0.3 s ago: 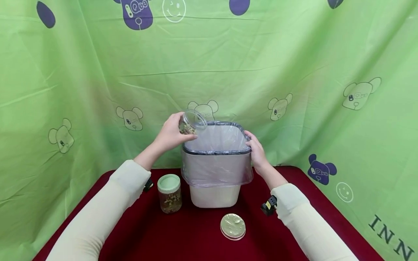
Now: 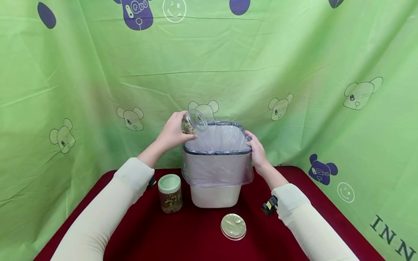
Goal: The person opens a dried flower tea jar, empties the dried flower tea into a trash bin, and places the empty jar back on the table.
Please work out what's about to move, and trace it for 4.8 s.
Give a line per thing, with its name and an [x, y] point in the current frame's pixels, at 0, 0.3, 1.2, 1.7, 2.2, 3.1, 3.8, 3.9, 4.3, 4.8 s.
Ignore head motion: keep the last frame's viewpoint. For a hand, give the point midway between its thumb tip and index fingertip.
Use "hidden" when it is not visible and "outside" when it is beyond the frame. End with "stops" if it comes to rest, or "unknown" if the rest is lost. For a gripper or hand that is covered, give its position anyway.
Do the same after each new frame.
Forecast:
short clear plastic jar: [194, 123] [197, 124] [201, 127] [202, 127] [202, 127] [204, 126] [205, 127] stops
left hand: [196, 124] [198, 125] [201, 127] [202, 128] [202, 126] [202, 120] [205, 118] [205, 118] [206, 117] [208, 116]

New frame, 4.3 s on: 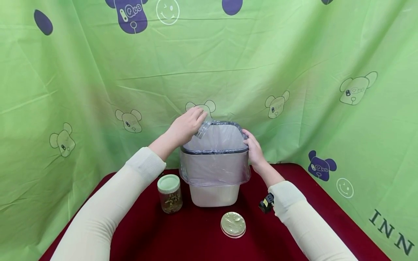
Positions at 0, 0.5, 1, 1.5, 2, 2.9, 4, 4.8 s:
left hand: [202, 117] [204, 116] [208, 116] [211, 117] [215, 118] [220, 120] [221, 124] [219, 124]

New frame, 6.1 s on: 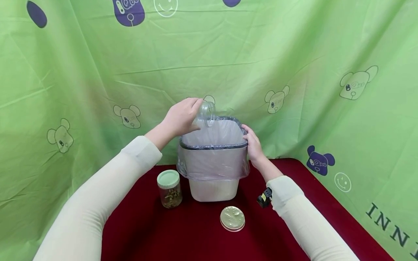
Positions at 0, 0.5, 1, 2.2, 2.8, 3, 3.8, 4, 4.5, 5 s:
short clear plastic jar: [204, 114] [199, 111] [196, 110] [181, 123] [182, 143] [182, 151] [189, 177] [193, 183] [197, 196] [201, 202]
left hand: [204, 114] [201, 113] [199, 112] [182, 124] [183, 145] [184, 152] [193, 178] [196, 184] [200, 196] unknown

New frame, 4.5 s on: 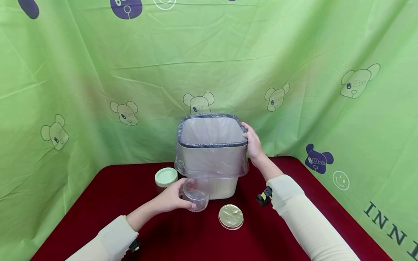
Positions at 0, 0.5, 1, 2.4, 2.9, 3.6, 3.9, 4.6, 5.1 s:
short clear plastic jar: [196, 195] [200, 201] [203, 207] [205, 209] stops

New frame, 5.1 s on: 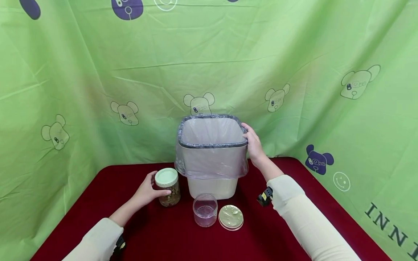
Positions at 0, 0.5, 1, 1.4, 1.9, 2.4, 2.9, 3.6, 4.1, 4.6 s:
tea jar with green lid: [168, 187] [167, 187] [168, 187] [168, 187] [167, 189] [168, 197] [173, 208] [183, 220] [194, 225] [200, 225]
left hand: [165, 182] [170, 184] [170, 185] [170, 185] [169, 186] [171, 194] [177, 205] [187, 219] [198, 224] [205, 223]
right hand: [248, 129] [248, 129] [248, 129] [251, 127] [255, 128] [262, 130] [261, 136] [257, 155] [234, 178] [214, 205]

